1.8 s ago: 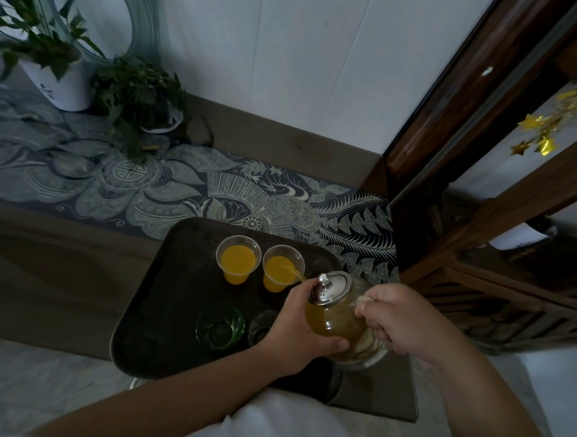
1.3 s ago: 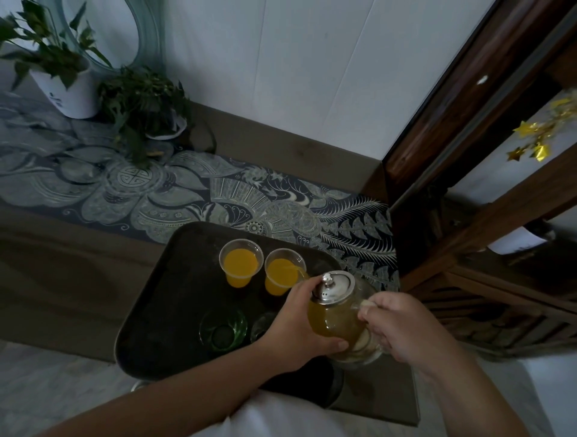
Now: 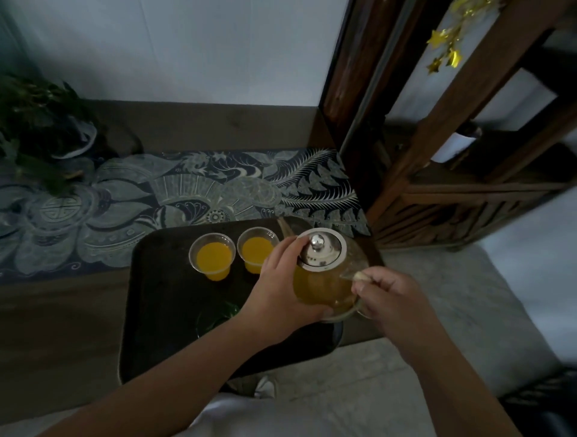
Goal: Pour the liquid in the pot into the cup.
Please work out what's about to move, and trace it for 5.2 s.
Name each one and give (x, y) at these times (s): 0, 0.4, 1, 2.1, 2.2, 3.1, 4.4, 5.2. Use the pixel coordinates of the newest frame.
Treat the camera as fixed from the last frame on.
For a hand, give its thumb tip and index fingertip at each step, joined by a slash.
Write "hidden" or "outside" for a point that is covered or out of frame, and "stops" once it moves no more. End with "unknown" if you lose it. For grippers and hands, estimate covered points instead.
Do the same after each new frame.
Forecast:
glass teapot with metal lid: (325, 274) (314, 303) (305, 373) (291, 383) (292, 385) (294, 385) stops
left hand: (331, 314)/(311, 235) (322, 352)/(301, 262) (305, 422)/(297, 322) (297, 415)/(286, 325) (296, 415)/(285, 326) (298, 419)/(290, 325) stops
right hand: (352, 280)/(357, 296) (349, 323)/(349, 342) (334, 399)/(332, 423) (312, 378)/(308, 394) (311, 378)/(308, 394) (309, 373)/(307, 395) (304, 366)/(315, 398) (304, 363)/(314, 390)

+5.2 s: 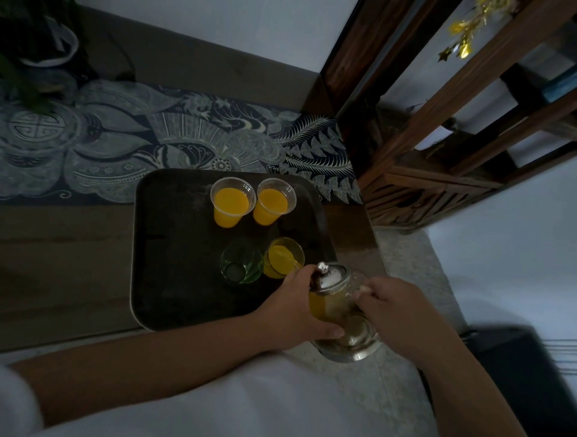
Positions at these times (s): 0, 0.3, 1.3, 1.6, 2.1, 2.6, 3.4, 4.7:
glass teapot with metal lid: (340, 310) (343, 309) (343, 313) (344, 314) (358, 308) (360, 300) (314, 317) (294, 326)
left hand: (347, 333)/(323, 267) (349, 332)/(327, 265) (348, 338)/(327, 266) (350, 341)/(332, 268) (369, 336)/(346, 265) (374, 340)/(347, 262) (327, 355)/(297, 270) (303, 356)/(270, 273)
right hand: (355, 288)/(362, 309) (358, 288)/(366, 307) (366, 307)/(372, 326) (369, 314)/(373, 332) (370, 320)/(382, 329) (379, 305)/(417, 321) (330, 321)/(364, 341) (307, 314)/(323, 328)

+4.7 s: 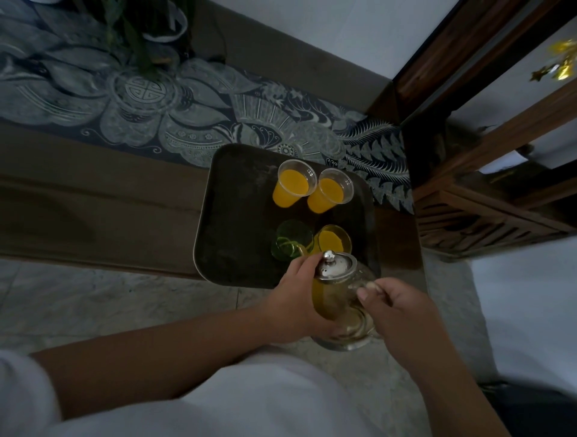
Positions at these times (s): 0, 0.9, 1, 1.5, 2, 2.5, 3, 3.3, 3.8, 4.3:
glass teapot with metal lid: (342, 299) (341, 299) (341, 299) (341, 299) (339, 297) (339, 290) (339, 284) stops
left hand: (345, 328)/(324, 249) (344, 327)/(320, 248) (344, 328)/(320, 248) (343, 326)/(321, 247) (342, 325)/(321, 247) (342, 315)/(319, 242) (342, 308)/(318, 237) (341, 306)/(317, 236) (340, 305)/(315, 236) (337, 310)/(320, 235)
right hand: (359, 289)/(371, 306) (358, 287)/(364, 304) (360, 283)/(364, 304) (360, 277)/(366, 297) (358, 273)/(362, 292) (356, 264)/(361, 283) (352, 256)/(357, 273) (351, 253)/(359, 274) (348, 250)/(359, 273) (353, 268)/(360, 288)

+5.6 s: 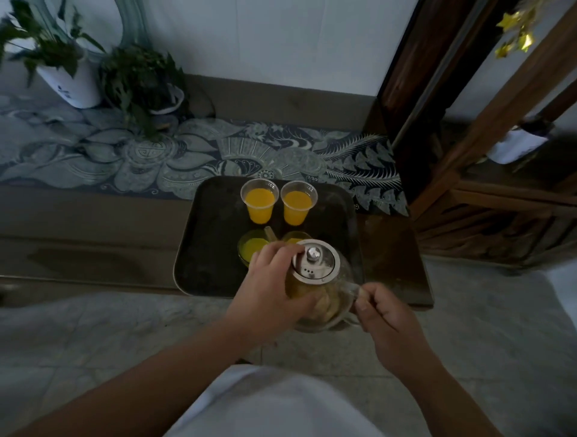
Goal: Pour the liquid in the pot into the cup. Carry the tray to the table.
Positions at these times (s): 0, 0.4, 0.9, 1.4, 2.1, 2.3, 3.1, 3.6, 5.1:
glass teapot with metal lid: (317, 285) (282, 254) (162, 226) (129, 211) (134, 207) (136, 208) (128, 210) stops
black serving tray: (270, 238) (270, 238) (270, 238) (270, 238) (270, 238) (270, 238) (270, 238) (274, 238) (284, 246)
left hand: (320, 296)/(305, 243) (292, 260)/(269, 216) (166, 212)/(135, 191) (121, 204)/(107, 184) (121, 203)/(122, 181) (123, 203)/(123, 183) (181, 209)/(168, 181) (205, 231)/(182, 216) (201, 218)/(191, 232)
right hand: (355, 299)/(356, 312) (330, 260)/(329, 273) (181, 225)/(184, 239) (133, 217)/(126, 228) (101, 225)/(103, 238) (100, 228)/(102, 241) (208, 203)/(218, 178) (337, 226)/(351, 220) (360, 239)/(368, 249)

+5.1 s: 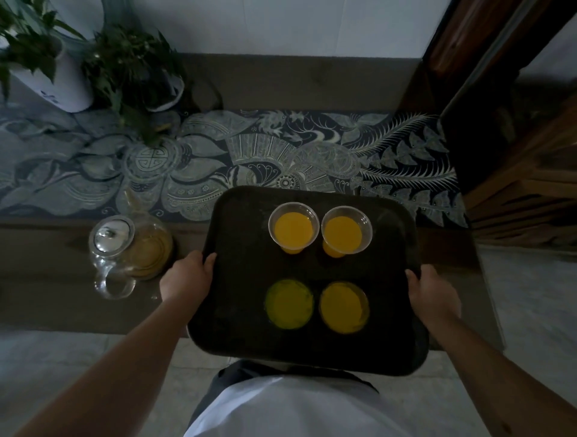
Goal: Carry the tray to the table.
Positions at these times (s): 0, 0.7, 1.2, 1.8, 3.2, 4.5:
black serving tray: (312, 277) (348, 351) outside outside hidden hidden
left hand: (212, 252)/(202, 269) (270, 255)/(253, 261) (367, 357)/(340, 346) outside unknown
right hand: (409, 270)/(419, 282) (464, 433)/outside outside outside unknown

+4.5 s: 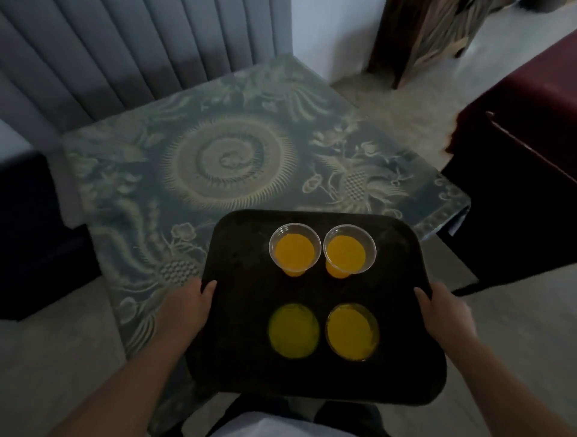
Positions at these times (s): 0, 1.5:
black serving tray: (317, 302) (297, 225)
left hand: (211, 280)/(202, 297) (217, 263)/(217, 280)
right hand: (417, 288)/(425, 300) (352, 182)/(364, 186)

